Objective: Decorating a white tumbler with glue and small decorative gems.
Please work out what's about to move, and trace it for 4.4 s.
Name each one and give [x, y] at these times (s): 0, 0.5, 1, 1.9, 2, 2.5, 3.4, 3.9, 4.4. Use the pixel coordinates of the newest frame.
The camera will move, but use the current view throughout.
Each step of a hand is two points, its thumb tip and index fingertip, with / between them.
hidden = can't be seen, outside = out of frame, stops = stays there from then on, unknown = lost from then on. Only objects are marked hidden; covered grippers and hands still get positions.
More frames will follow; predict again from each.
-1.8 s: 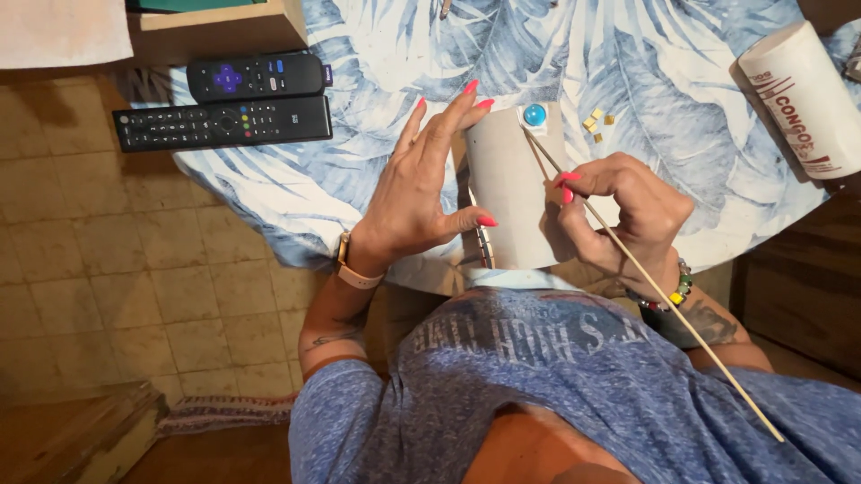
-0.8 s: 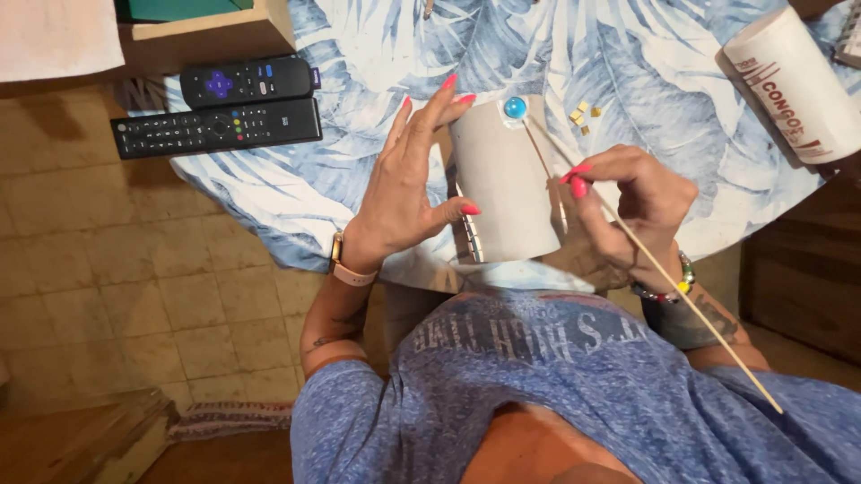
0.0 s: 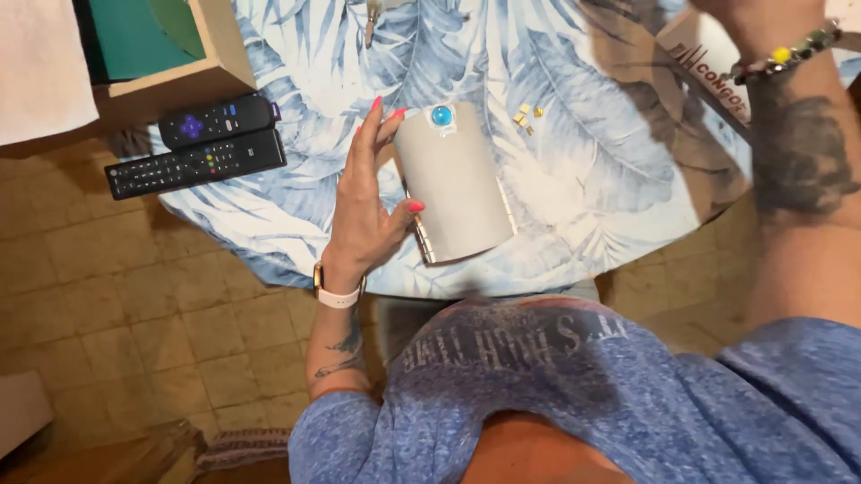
white tumbler: [455, 183] [453, 178] [453, 185] [449, 189] [448, 190] [435, 196] [435, 190] [438, 185] [441, 185]
small gold square tile: [538, 112] [538, 112] [538, 112] [542, 119] [541, 119] [442, 142] [416, 129] [427, 125] [426, 125]
left hand: [424, 212]/[377, 105] [413, 195]/[374, 101] [407, 188]/[410, 114] [409, 206]/[404, 124] [410, 207]/[403, 125] [412, 212]/[392, 120] [432, 228]/[410, 128] [443, 225]/[416, 121] [453, 222]/[415, 116]

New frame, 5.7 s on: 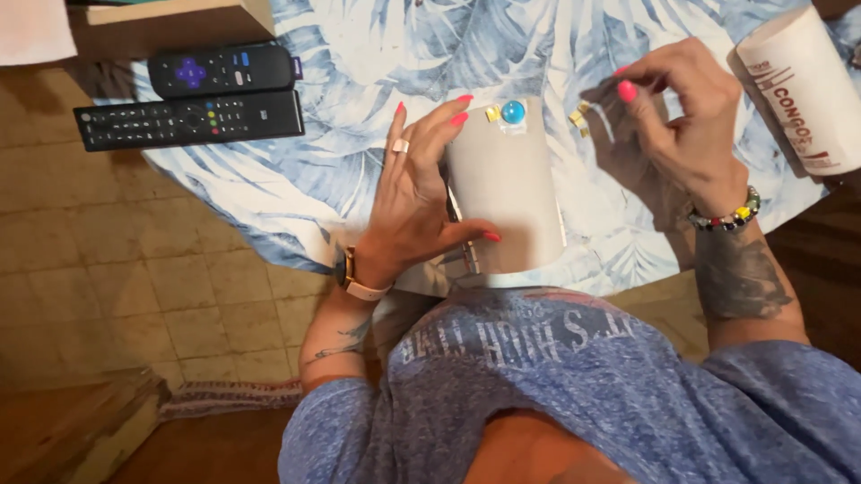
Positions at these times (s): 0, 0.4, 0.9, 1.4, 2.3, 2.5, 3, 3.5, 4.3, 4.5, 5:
white tumbler: [506, 186] [505, 188] [498, 192] [499, 190] [499, 191] [498, 192] [504, 188] [506, 192] [508, 201] [507, 196] [507, 203]
left hand: [503, 235]/[460, 123] [502, 236]/[475, 134] [498, 234]/[477, 130] [496, 230]/[477, 126] [496, 230]/[476, 121] [497, 230]/[474, 121] [492, 234]/[459, 117] [480, 237]/[447, 114] [443, 203]/[472, 111] [446, 206]/[477, 111] [473, 194]/[475, 108]
right hand: [624, 78]/[623, 78] [585, 126]/[568, 109] [526, 91]/[497, 93] [526, 90]/[498, 96] [531, 126]/[497, 112] [527, 124]/[498, 111] [664, 58]/[682, 75] [584, 139]/[608, 131] [545, 201]/[556, 150] [489, 195]/[543, 160] [480, 232]/[470, 176]

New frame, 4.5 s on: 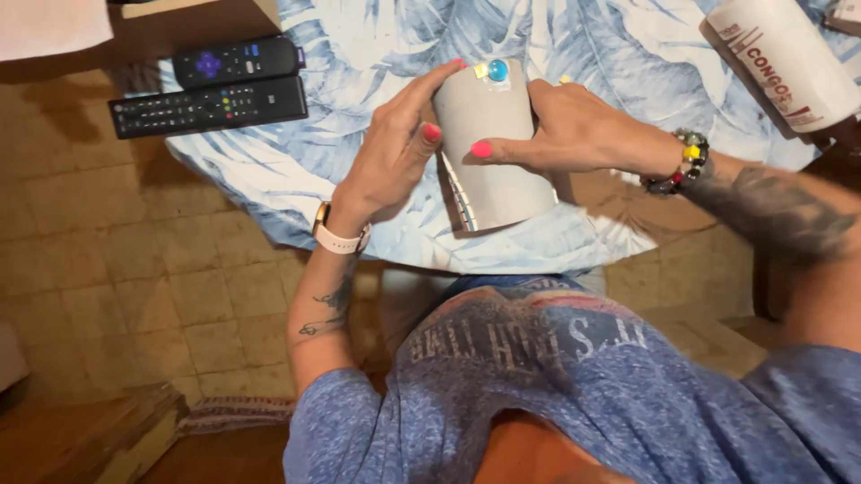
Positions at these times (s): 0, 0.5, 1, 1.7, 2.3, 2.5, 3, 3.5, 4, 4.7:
white tumbler: [495, 144] [494, 151] [494, 155] [509, 145] [583, 160] [587, 160] [579, 165] stops
left hand: [432, 131]/[462, 64] [462, 142]/[462, 67] [439, 150]/[489, 77] [447, 167]/[490, 65] [527, 214]/[513, 106] [530, 215]/[516, 109] [521, 217]/[511, 112] [528, 219]/[511, 113] stops
right hand: [479, 147]/[532, 123] [468, 170]/[460, 131] [554, 240]/[543, 136] [565, 170]/[558, 101] [629, 136]/[625, 35] [630, 128]/[623, 41] [703, 124]/[697, 64] [621, 118]/[596, 93] [597, 153]/[604, 113] [556, 176]/[557, 157]

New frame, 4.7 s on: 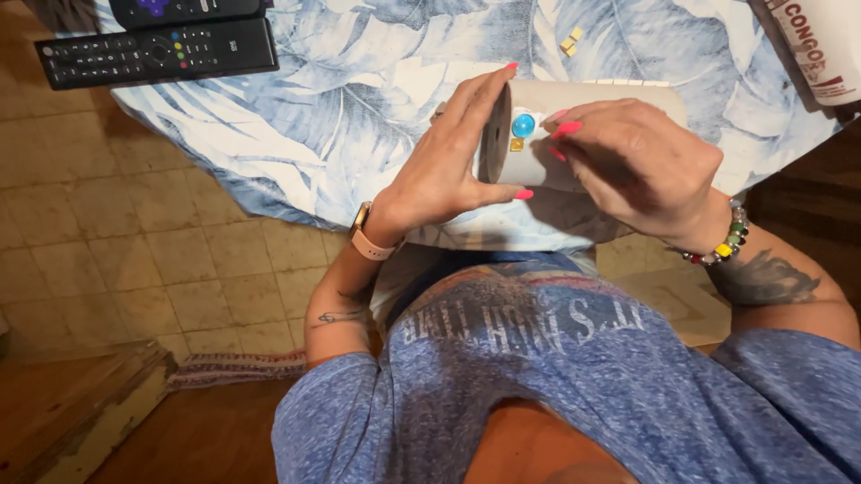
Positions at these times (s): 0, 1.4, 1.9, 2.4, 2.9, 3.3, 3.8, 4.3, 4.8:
small gold square tile: hidden [539, 121] [533, 141] [530, 144] stops
right hand: [563, 152]/[566, 129] [549, 121]/[556, 109] [542, 142]/[549, 124] [536, 146]/[545, 129] [540, 154]/[547, 134] [539, 153]/[547, 136] [540, 150]/[548, 134] [540, 152]/[548, 130] [546, 156]/[547, 133]

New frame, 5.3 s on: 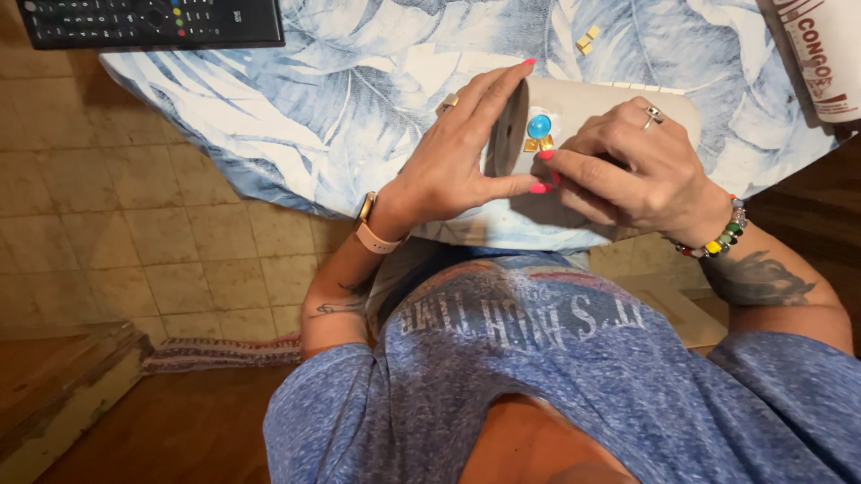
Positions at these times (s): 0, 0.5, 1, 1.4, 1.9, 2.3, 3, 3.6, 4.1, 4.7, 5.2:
small gold square tile: [587, 48] [587, 48] [587, 48] [587, 48] [587, 48] [587, 48] [587, 48] [572, 89] [554, 138] [560, 141] [552, 148]
right hand: [555, 173]/[550, 154] [555, 181]/[546, 156] [551, 176]/[544, 147] [547, 181]/[541, 155] [544, 178]/[540, 154] [575, 185]/[563, 165] [607, 34]/[595, 12] [654, 59]/[651, 56] [567, 148]/[572, 134] [592, 146]/[570, 136] [572, 160]/[566, 146]

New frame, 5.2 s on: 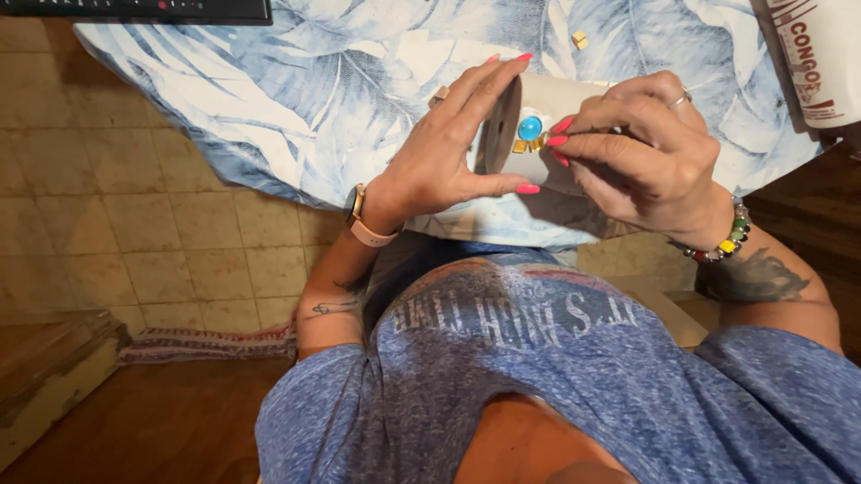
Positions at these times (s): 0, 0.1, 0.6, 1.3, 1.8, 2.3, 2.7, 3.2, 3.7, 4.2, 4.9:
right hand: [563, 151]/[558, 137] [562, 151]/[553, 134] [553, 145]/[558, 121] [551, 140]/[564, 120] [552, 140]/[567, 122] [552, 144]/[570, 123] [552, 145]/[568, 122] [567, 141]/[573, 135] [568, 142]/[571, 133] [565, 141]/[568, 132] [584, 49]/[591, 25]

